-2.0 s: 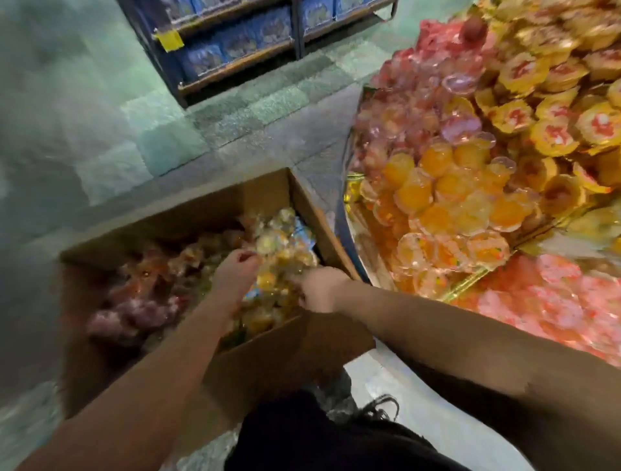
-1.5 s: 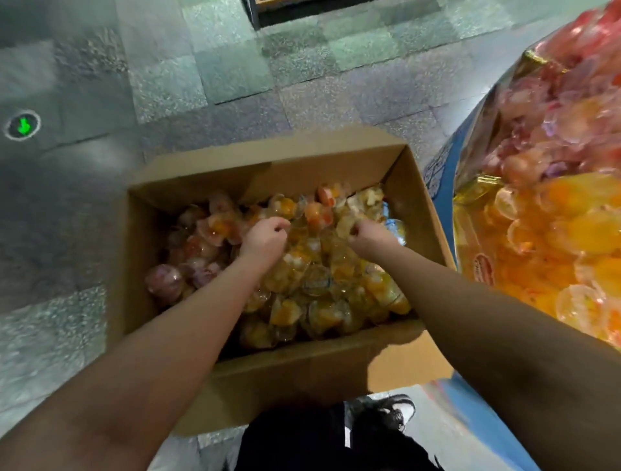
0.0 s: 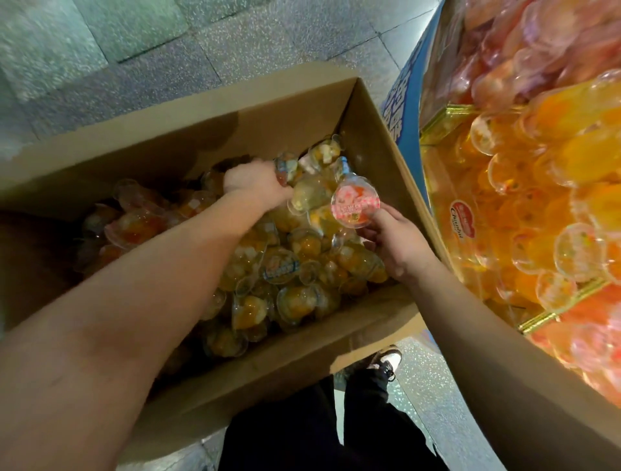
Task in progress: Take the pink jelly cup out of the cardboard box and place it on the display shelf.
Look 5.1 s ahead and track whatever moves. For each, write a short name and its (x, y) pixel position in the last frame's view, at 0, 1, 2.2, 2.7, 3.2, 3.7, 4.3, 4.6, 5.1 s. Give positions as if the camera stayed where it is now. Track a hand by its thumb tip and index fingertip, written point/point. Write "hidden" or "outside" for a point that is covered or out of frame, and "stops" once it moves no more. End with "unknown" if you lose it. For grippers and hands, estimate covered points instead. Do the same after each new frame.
pink jelly cup: (282, 171) outside outside outside stops
pink jelly cup: (355, 201) outside outside outside stops
pink jelly cup: (82, 312) (82, 312) (82, 312) (82, 312) (82, 312) (82, 312) (82, 312) (84, 303) (105, 309)
pink jelly cup with purple label: hidden hidden hidden hidden hidden hidden (180, 279) (180, 279) (176, 264)
left hand: (291, 186)/(269, 174) outside outside outside outside (380, 335)/(382, 333) (102, 351)/(101, 344) (77, 327)/(52, 303) (60, 303)/(59, 290)
right hand: (364, 206)/(362, 201) outside outside outside outside (447, 351)/(438, 337) (212, 310)/(218, 301) (177, 308)/(179, 266) (178, 301)/(172, 267)

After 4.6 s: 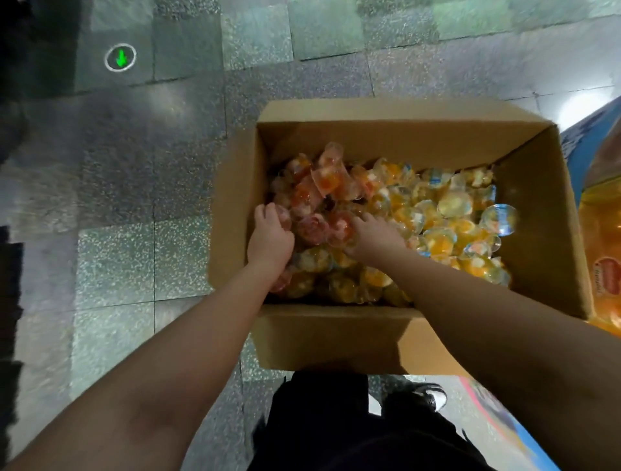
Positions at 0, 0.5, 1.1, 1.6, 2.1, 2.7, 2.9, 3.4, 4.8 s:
pink jelly cup: (278, 216) (284, 227) (324, 219) (548, 275) outside outside outside outside outside
pink jelly cup with purple label: (341, 228) (344, 215) (399, 223) outside outside outside outside outside outside
left hand: (284, 227)/(272, 205) (276, 207)/(275, 199) (323, 217)/(315, 218) outside outside outside outside outside outside
right hand: (344, 245)/(351, 217) (335, 242)/(338, 217) (405, 228)/(402, 213) outside outside outside outside outside outside

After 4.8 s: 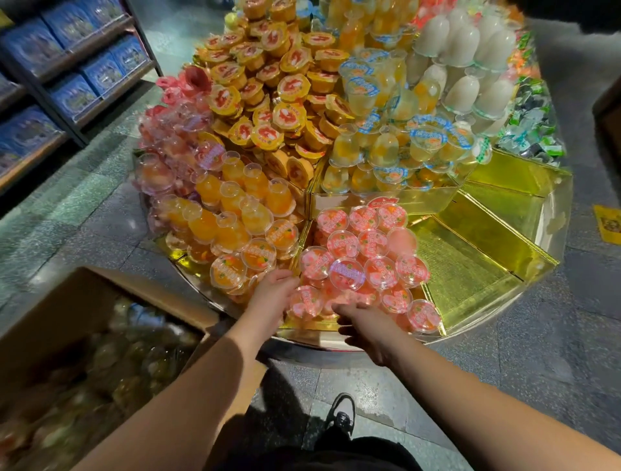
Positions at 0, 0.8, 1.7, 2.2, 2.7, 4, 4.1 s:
pink jelly cup: hidden hidden outside outside (86, 371) (407, 302) (405, 300)
pink jelly cup: hidden hidden outside outside (126, 357) (452, 315) (450, 314)
left hand: (297, 277)/(293, 271) outside outside outside (57, 371)/(88, 360) (401, 293)/(399, 291) (399, 292)/(396, 290)
right hand: (331, 305)/(334, 312) (24, 447)/(46, 436) (11, 440)/outside outside/(17, 401) (149, 361)/(145, 339) (447, 324)/(448, 322) (446, 323)/(446, 320)

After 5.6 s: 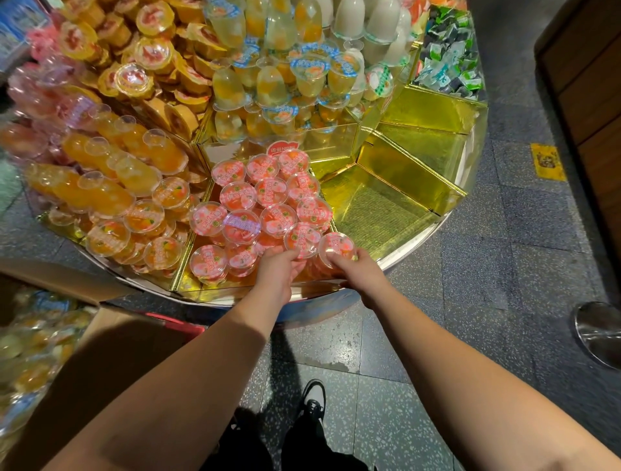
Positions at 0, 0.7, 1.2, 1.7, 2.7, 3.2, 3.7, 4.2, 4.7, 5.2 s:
pink jelly cup: hidden hidden hidden hidden hidden outside outside (99, 285) (225, 212) (246, 149)
pink jelly cup: hidden hidden hidden hidden outside outside outside (170, 285) (303, 209) (308, 151)
left hand: (300, 252)/(287, 249) (301, 250)/(289, 248) (156, 288)/(152, 284) outside outside outside outside (92, 310)/(121, 269) (228, 237)/(239, 208) (256, 159)/(236, 139)
right hand: (326, 250)/(344, 249) (327, 244)/(350, 248) (229, 232)/(235, 228) outside outside outside outside (166, 280)/(171, 265) (300, 215)/(304, 198) (300, 166)/(315, 144)

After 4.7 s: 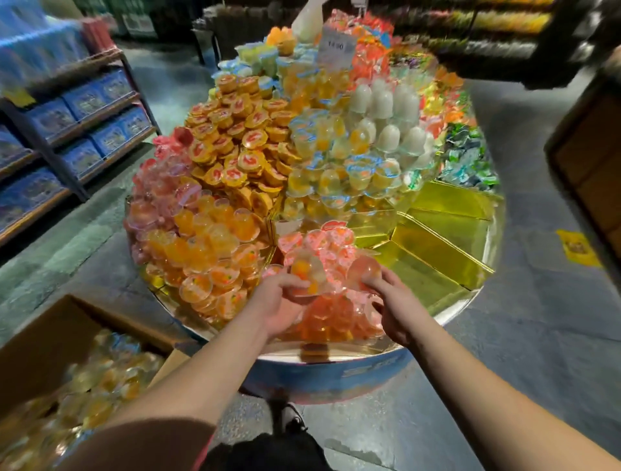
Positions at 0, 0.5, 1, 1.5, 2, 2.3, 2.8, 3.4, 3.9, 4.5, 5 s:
pink jelly cup: (306, 271) (311, 226) (318, 230) (317, 234) stops
pink jelly cup: (362, 273) (360, 231) (344, 226) (342, 233) stops
pink jelly cup: hidden hidden hidden hidden hidden hidden hidden outside outside (101, 346) (285, 264)
pink jelly cup: outside outside outside outside outside outside outside outside outside (208, 323) (350, 282)
left hand: (309, 289)/(314, 268) (319, 234)/(304, 219) (322, 236)/(310, 221) (321, 241)/(306, 219) (245, 264)/(235, 258) (126, 381)/(120, 375) outside outside outside (146, 341)/(120, 323) (292, 268)/(275, 241)
right hand: (360, 277)/(361, 264) (353, 241)/(365, 225) (340, 234)/(351, 219) (338, 245)/(355, 220) (324, 244)/(327, 243) (190, 341)/(193, 340) outside outside outside (223, 321)/(227, 301) (359, 285)/(365, 265)

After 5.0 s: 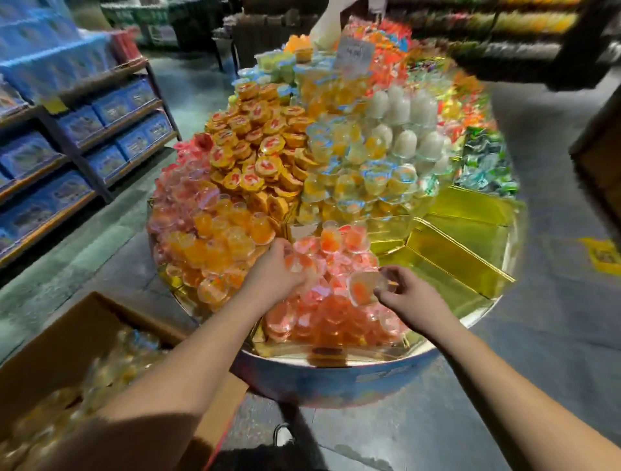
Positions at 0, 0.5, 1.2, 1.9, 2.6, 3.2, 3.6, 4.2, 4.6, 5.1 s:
pink jelly cup: (301, 268) (303, 240) (308, 241) (305, 237) (298, 245) stops
pink jelly cup: (365, 287) (364, 250) (363, 247) (363, 249) (326, 274) hidden hidden hidden hidden hidden
pink jelly cup: hidden hidden hidden hidden hidden outside outside outside outside (57, 436)
pink jelly cup: outside outside outside outside outside outside outside outside (1, 463) (157, 377)
left hand: (307, 272)/(291, 245) (295, 236)/(296, 222) (305, 234)/(306, 224) (306, 237)/(297, 213) (76, 447)/(71, 449) outside outside outside outside (49, 434)/(49, 422)
right hand: (374, 291)/(380, 271) (371, 255)/(379, 243) (364, 252)/(375, 241) (369, 254)/(388, 233) (186, 379)/(189, 376) outside outside outside outside (158, 378)/(157, 360)

